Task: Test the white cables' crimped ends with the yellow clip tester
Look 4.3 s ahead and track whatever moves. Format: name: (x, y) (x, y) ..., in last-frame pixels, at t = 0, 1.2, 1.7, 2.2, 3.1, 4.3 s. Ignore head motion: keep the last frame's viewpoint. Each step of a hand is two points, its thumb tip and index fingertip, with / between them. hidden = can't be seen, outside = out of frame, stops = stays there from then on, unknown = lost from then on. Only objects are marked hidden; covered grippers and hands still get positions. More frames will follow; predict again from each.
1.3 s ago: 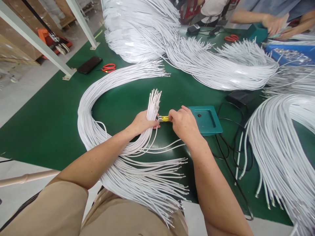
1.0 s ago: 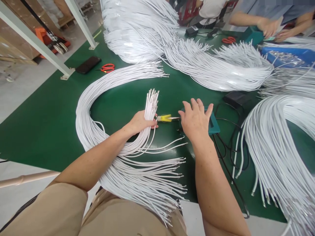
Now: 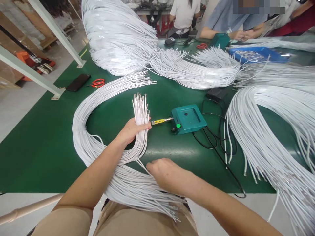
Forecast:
bundle of white cables: (141, 139) (139, 135) (140, 129) stops
yellow test clip: (158, 122) (158, 122) (158, 122) (158, 122) hidden (157, 111)
left hand: (151, 125)/(149, 119) (150, 120)/(149, 117) (152, 117)/(147, 113) (154, 119)/(149, 115) (150, 118)/(151, 111) (153, 116)/(150, 110)
right hand: (157, 170)/(152, 175) (146, 111)/(148, 114) (152, 111)/(150, 113) (154, 104)/(154, 115) (153, 113)/(152, 118) (164, 107)/(162, 104)

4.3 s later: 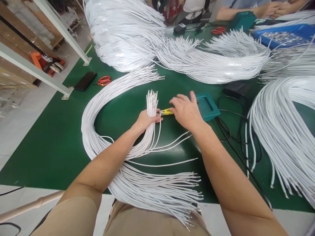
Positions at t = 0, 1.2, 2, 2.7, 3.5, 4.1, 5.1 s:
yellow test clip: (167, 112) (174, 109) (174, 109) (174, 109) (167, 112) (166, 113) (171, 110)
right hand: (175, 107)/(172, 104) (154, 126)/(158, 133) (164, 113)/(165, 116) (166, 109)/(167, 117) (175, 111)/(172, 109) (173, 111)/(172, 112) (154, 132)/(153, 134)

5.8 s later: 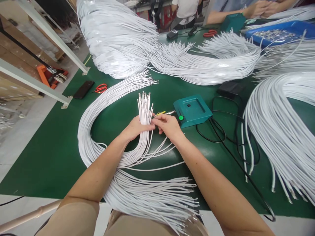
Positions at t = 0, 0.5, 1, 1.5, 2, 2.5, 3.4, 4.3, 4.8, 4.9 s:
left hand: (155, 127)/(154, 116) (156, 125)/(153, 116) (155, 124)/(153, 114) (154, 124)/(154, 116) (153, 121)/(152, 115) (153, 121)/(152, 115) (151, 121)/(150, 114) (157, 127)/(156, 122) (156, 125)/(152, 120) (155, 125)/(151, 119)
right hand: (153, 120)/(154, 122) (158, 112)/(158, 119) (157, 114)/(157, 120) (157, 118)/(154, 122) (167, 114)/(164, 114) (166, 113)/(163, 114) (174, 108)/(173, 99) (155, 115)/(157, 116) (154, 116)/(155, 117) (154, 116)/(156, 118)

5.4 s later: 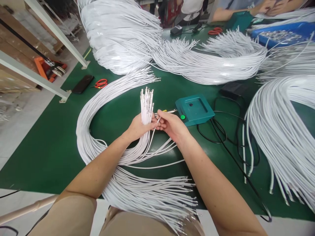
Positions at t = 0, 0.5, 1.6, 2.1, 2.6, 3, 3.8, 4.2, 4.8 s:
yellow test clip: (164, 111) hidden (158, 115) (159, 115) (161, 114) (161, 114) (161, 114) (161, 114) hidden
left hand: (159, 125)/(154, 118) (156, 122)/(155, 111) (155, 120)/(153, 111) (155, 122)/(154, 115) (153, 121)/(152, 113) (152, 119)/(151, 111) (154, 123)/(152, 119) (156, 124)/(155, 118) (159, 124)/(155, 121)
right hand: (158, 109)/(159, 119) (158, 112)/(158, 116) (168, 114)/(165, 115) (168, 113)/(165, 115) (177, 106)/(180, 96) (145, 133)/(149, 135) (153, 128)/(154, 133) (155, 117)/(156, 119) (159, 110)/(157, 117)

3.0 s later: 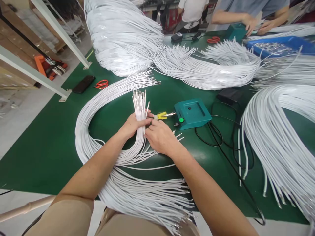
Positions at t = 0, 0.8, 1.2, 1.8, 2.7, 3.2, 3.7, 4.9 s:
left hand: (151, 121)/(150, 112) (153, 124)/(151, 121) (156, 125)/(155, 120) (158, 126)/(155, 122) (156, 124)/(157, 116) (155, 121)/(153, 114) (156, 122)/(153, 116) (152, 122)/(151, 116)
right hand: (145, 134)/(148, 136) (153, 129)/(153, 135) (155, 119)/(155, 121) (159, 112)/(157, 119) (158, 119)/(156, 123) (166, 117)/(163, 114) (167, 116)/(163, 115) (152, 129)/(153, 136)

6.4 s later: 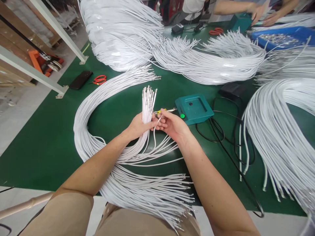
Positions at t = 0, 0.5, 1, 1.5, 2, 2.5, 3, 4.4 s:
left hand: (159, 123)/(155, 120) (158, 122)/(158, 108) (156, 120)/(156, 111) (155, 119)/(153, 111) (156, 120)/(154, 112) (152, 118)/(151, 111) (152, 121)/(153, 112) (158, 122)/(155, 119)
right hand: (161, 108)/(159, 117) (158, 113)/(157, 116) (167, 112)/(164, 111) (169, 112)/(166, 113) (172, 107)/(171, 101) (151, 127)/(151, 127) (154, 126)/(156, 132) (158, 109)/(158, 118)

